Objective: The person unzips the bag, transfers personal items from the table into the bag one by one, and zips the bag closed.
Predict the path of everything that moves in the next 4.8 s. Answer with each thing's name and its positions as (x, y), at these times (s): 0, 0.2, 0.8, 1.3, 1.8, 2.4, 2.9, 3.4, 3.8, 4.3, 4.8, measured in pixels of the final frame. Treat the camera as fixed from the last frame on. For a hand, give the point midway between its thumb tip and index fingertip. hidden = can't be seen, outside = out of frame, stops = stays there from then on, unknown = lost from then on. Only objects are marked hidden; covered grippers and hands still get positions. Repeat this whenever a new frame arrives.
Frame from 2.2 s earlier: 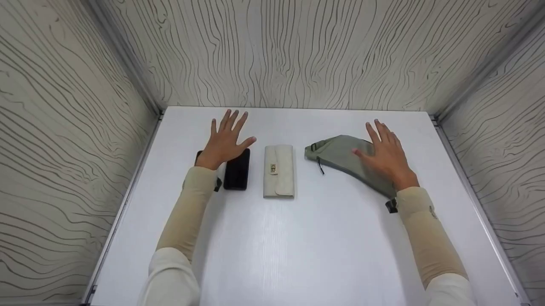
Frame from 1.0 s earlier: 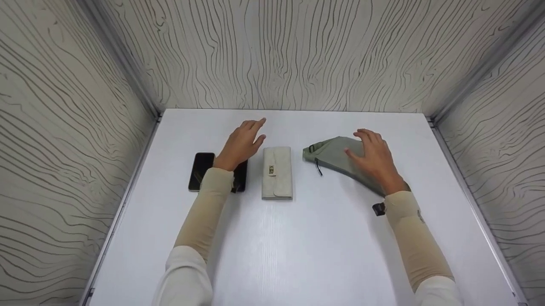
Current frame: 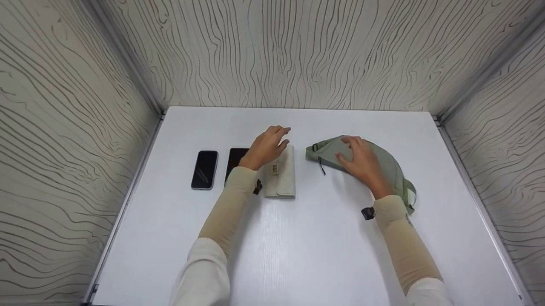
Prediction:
left hand: (296, 143) (299, 145) (308, 150) (312, 154) (316, 159) (320, 165) (321, 169) stops
right hand: (346, 155) (344, 156) (339, 161) (336, 164) (333, 168) (329, 171) (327, 176) stops

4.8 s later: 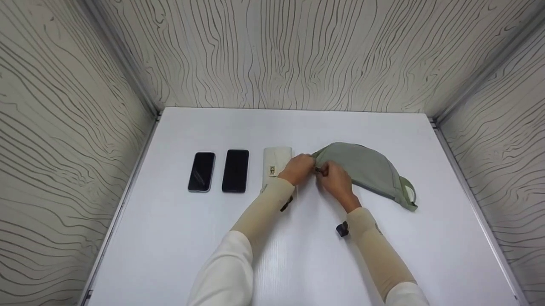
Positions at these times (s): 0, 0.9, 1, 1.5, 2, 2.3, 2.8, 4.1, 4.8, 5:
right hand: (327, 180) (328, 178) (328, 178) (329, 180) (331, 180) (333, 181) (333, 181) (342, 183) stops

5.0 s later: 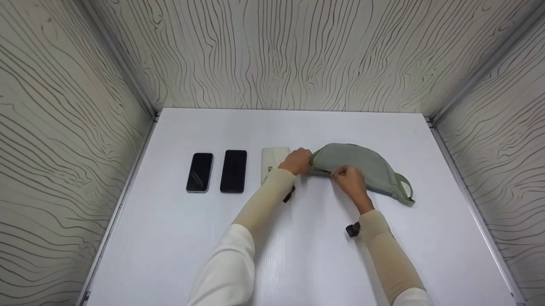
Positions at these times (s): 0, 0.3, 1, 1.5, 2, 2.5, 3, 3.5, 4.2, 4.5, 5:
right hand: (340, 182) (342, 182) (346, 183) (348, 183) (353, 184) (354, 185) (357, 185) (359, 186) (363, 187) (366, 187) (368, 188)

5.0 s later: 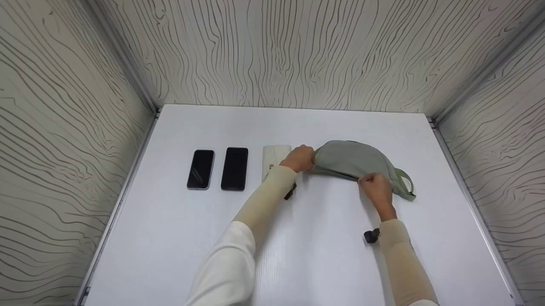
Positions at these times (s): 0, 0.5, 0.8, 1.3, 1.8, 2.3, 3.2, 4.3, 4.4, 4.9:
right hand: (369, 188) (373, 190) (374, 189) (376, 191) (380, 192) (383, 194) (388, 195) (396, 199) stops

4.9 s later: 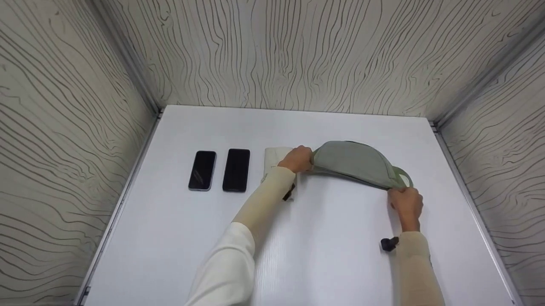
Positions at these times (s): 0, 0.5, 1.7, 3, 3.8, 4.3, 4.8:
left hand: (317, 174) (315, 172) (317, 174) (317, 178) (337, 186) (335, 192) (335, 194)
right hand: (400, 203) (404, 204) (406, 206) (384, 188) (366, 190) stops

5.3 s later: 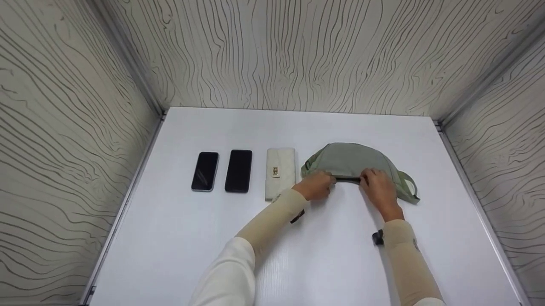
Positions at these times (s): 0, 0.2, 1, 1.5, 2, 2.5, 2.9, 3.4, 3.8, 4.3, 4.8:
green waist bag: (357, 164) (356, 164) (355, 165) (354, 163) (352, 163) (349, 164) stops
left hand: (337, 195) (337, 193) (337, 194) (338, 199) (342, 196) (342, 199) (341, 199) (339, 197) (332, 187) (321, 177) (312, 168)
right hand: (369, 185) (370, 183) (371, 185) (370, 180) (371, 171) (373, 167) (375, 166) (369, 168) stops

